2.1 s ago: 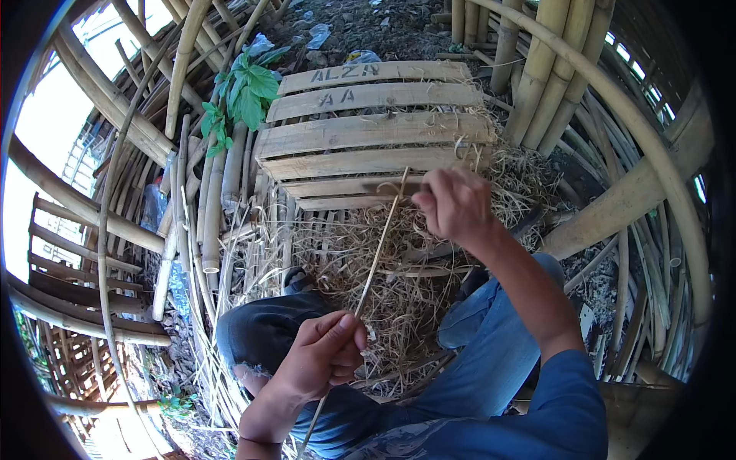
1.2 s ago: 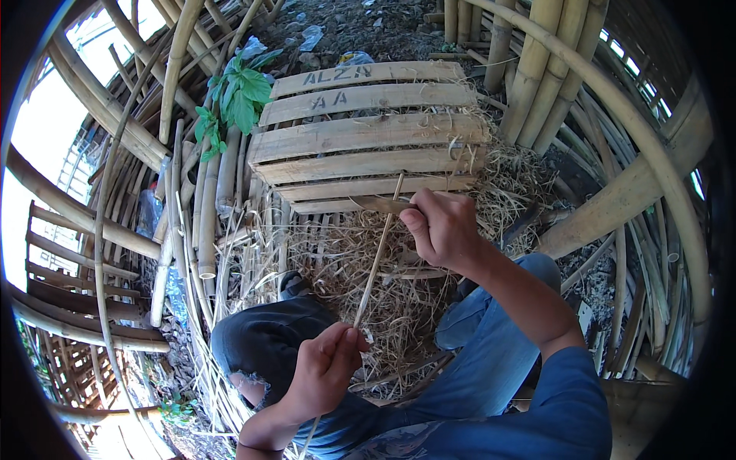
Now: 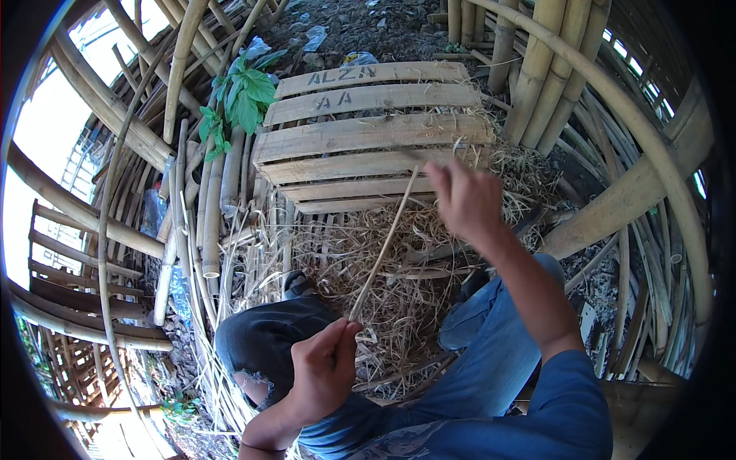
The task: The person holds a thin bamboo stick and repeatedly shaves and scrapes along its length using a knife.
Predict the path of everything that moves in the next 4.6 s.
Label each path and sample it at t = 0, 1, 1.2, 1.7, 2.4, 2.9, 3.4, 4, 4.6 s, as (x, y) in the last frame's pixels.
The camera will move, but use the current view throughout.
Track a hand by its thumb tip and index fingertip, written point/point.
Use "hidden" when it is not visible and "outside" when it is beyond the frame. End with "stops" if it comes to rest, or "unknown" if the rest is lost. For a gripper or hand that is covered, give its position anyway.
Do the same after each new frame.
thin bamboo stick: (357, 308) (415, 302) (383, 271) (397, 279) (383, 280) (389, 275) (385, 271) (376, 275) (378, 275)
knife with green handle: (423, 161) (494, 134) (476, 152) (420, 202) (401, 226) (448, 147) (393, 240) (381, 262) (394, 229)
left hand: (353, 330)/(358, 330) (399, 347)/(409, 336) (375, 319)/(389, 312) (378, 329)/(396, 335) (368, 330)/(388, 339) (368, 333)/(388, 344) (363, 327)/(390, 341) (357, 325)/(385, 343) (359, 328)/(384, 348)
right hand: (425, 169)/(448, 188) (500, 111)/(476, 142) (465, 187)/(448, 210) (430, 194)/(433, 215) (420, 200)/(424, 229) (460, 151)/(459, 182) (413, 218)/(419, 239) (399, 239)/(409, 264) (406, 216)/(413, 246)

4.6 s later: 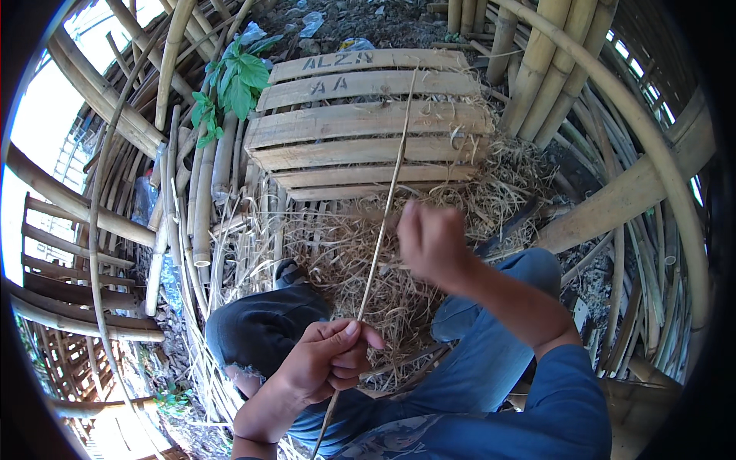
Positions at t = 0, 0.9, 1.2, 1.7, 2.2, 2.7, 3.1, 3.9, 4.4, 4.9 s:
thin bamboo stick: (374, 266) (381, 267) (377, 266) (372, 261) (366, 261) (363, 257) (362, 259) (365, 252) (369, 252) (370, 256)
knife with green handle: (391, 219) (423, 177) (404, 204) (382, 243) (378, 228) (386, 217) (370, 246) (390, 216) (411, 167) (424, 156)
left hand: (354, 321)/(379, 342) (355, 330)/(381, 354) (355, 324)/(380, 346) (361, 315)/(379, 310) (359, 320)/(371, 313) (359, 318)/(363, 307) (356, 320)/(357, 309) (356, 324)/(355, 320) (358, 326)/(360, 324) (354, 328)/(356, 331)
right hand: (404, 206)/(410, 237) (434, 169)/(435, 202) (421, 185)/(422, 212) (404, 217)/(410, 245) (398, 214)/(404, 241) (401, 212)/(411, 239) (391, 226)/(402, 250) (415, 192)/(418, 228) (426, 168)/(426, 202) (429, 154)/(432, 192)

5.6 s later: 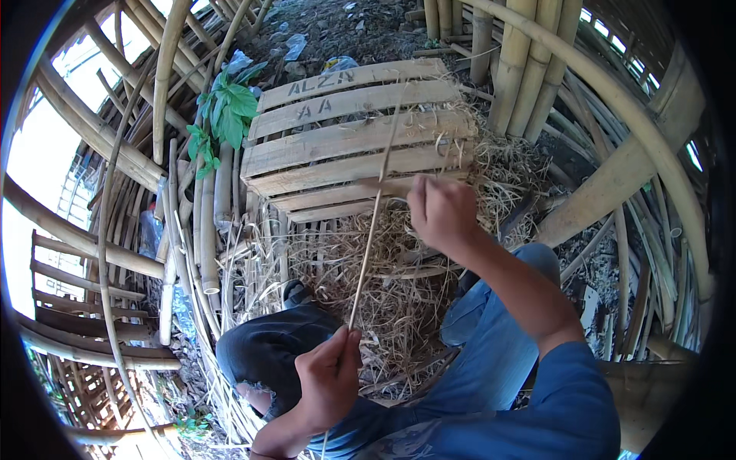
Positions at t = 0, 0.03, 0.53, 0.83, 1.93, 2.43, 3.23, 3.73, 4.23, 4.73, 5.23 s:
thin bamboo stick: (363, 267) (362, 269) (359, 263) (362, 262) (358, 266) (364, 262) (368, 259) (367, 258) (380, 258) (381, 263) (378, 254)
knife with green handle: (400, 189) (394, 201) (395, 187) (385, 201) (385, 206) (397, 188) (386, 216) (383, 211) (419, 160) (429, 137) (416, 167)
left hand: (356, 335)/(360, 341) (355, 337)/(359, 341) (353, 325)/(368, 330) (354, 326)/(370, 335) (343, 326)/(371, 343) (344, 328)/(373, 347) (349, 333)/(376, 350) (348, 334)/(376, 353) (353, 341)/(379, 360) (353, 345)/(379, 363) (351, 341)/(375, 355)
right hand: (423, 162)/(429, 190) (416, 173)/(425, 198) (405, 183)/(413, 211) (392, 202)/(402, 233) (395, 201)/(402, 229) (402, 191)/(411, 220) (402, 189)/(407, 221) (408, 186)/(412, 215) (430, 153)/(430, 184) (432, 141)/(434, 177) (432, 148)/(431, 179)

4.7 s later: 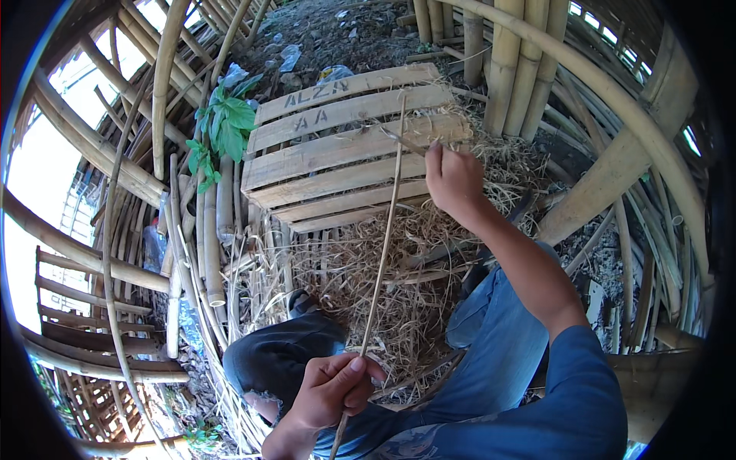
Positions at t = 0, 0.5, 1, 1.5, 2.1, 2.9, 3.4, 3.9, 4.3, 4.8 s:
thin bamboo stick: (379, 276) (376, 268) (378, 271) (373, 270) (367, 266) (365, 261) (363, 260) (363, 264) (368, 271) (370, 271)
knife with green handle: (420, 151) (409, 180) (392, 207) (394, 195) (394, 204) (393, 198) (399, 194) (391, 198) (400, 182) (396, 179)
left hand: (356, 355)/(383, 372) (354, 352)/(379, 365) (361, 354)/(381, 362) (362, 358)/(374, 363) (356, 351)/(354, 356) (353, 355)/(352, 343) (350, 347)/(345, 336) (352, 349)/(347, 339) (353, 351)/(349, 343) (356, 353)/(354, 348)
right hand: (423, 154)/(427, 189) (423, 161)/(424, 191) (412, 181)/(415, 203) (410, 185)/(415, 210) (412, 176)/(422, 206) (415, 168)/(425, 203) (416, 175)/(422, 204) (407, 183)/(416, 210) (403, 181)/(413, 213) (407, 172)/(414, 205)

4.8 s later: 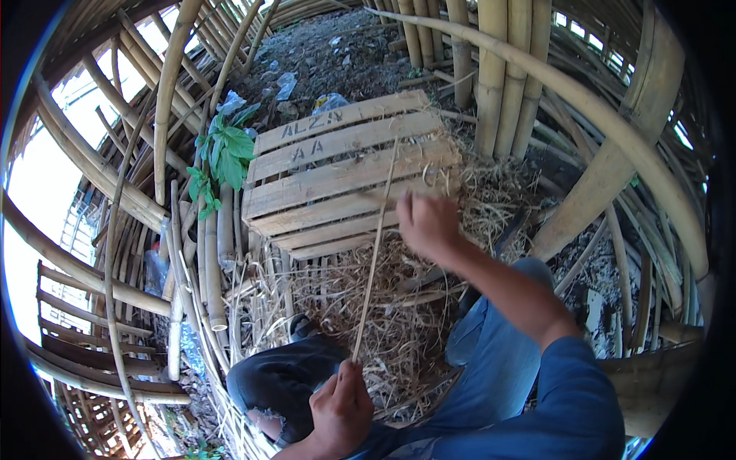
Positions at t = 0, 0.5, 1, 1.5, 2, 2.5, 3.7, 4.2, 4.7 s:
thin bamboo stick: (368, 293) (369, 289) (381, 286) (339, 290) (351, 342) (330, 329) (337, 345) (326, 318) (321, 265)
knife with green handle: (391, 205) (413, 169) (433, 161) (443, 137) (374, 173) (400, 122) (349, 284) (341, 236) (330, 201)
left hand: (356, 370)/(354, 366) (349, 379)/(350, 368) (354, 377)/(355, 365) (344, 336)/(352, 345) (314, 323)/(359, 317) (330, 343)/(363, 336) (338, 361)/(363, 342) (329, 343)/(351, 327) (325, 321)/(347, 310)
right hand: (401, 197)/(409, 228) (418, 175)/(424, 204) (435, 159)/(438, 188) (448, 136)/(437, 170) (331, 180)/(347, 203) (387, 81)/(375, 150) (356, 268)/(377, 273) (348, 219)/(369, 228) (339, 188)/(364, 209)

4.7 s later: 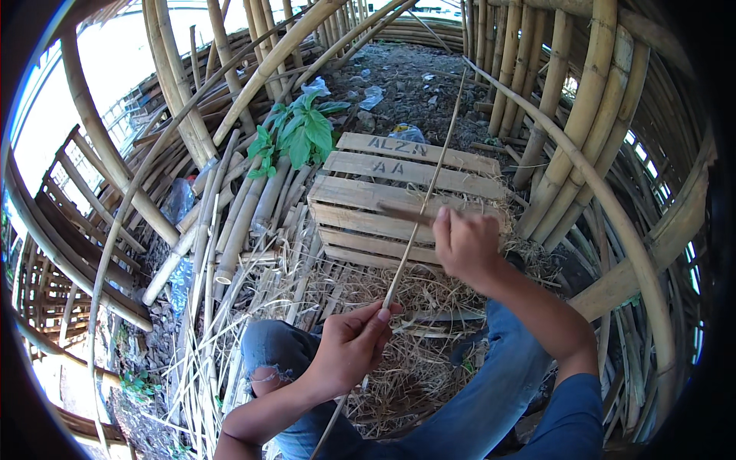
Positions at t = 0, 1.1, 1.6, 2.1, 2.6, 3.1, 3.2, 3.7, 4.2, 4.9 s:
thin bamboo stick: (401, 264) (401, 276) (416, 297) (403, 283) (402, 280) (411, 288) (411, 288) (411, 295) stops
knife with green handle: (425, 220) (394, 318) (393, 331) (398, 307) (391, 307) (397, 312) (403, 308) (391, 336) (431, 302) (431, 304)
left hand: (387, 310)/(402, 309) (379, 320)/(388, 335) (387, 342)/(399, 340) (376, 329)/(387, 331) (363, 336)/(374, 336) (375, 336)/(387, 332) (378, 335)/(390, 331) (376, 339)/(389, 343) (374, 337)/(389, 342) (372, 339)/(391, 350)
right hand: (440, 213)/(445, 237) (398, 319)/(401, 335) (398, 330)/(404, 346) (402, 312)/(407, 327) (400, 308)/(401, 322) (403, 309)/(404, 324) (409, 307)/(407, 319) (401, 331)/(402, 344) (437, 290)/(434, 301) (435, 291)/(432, 301)

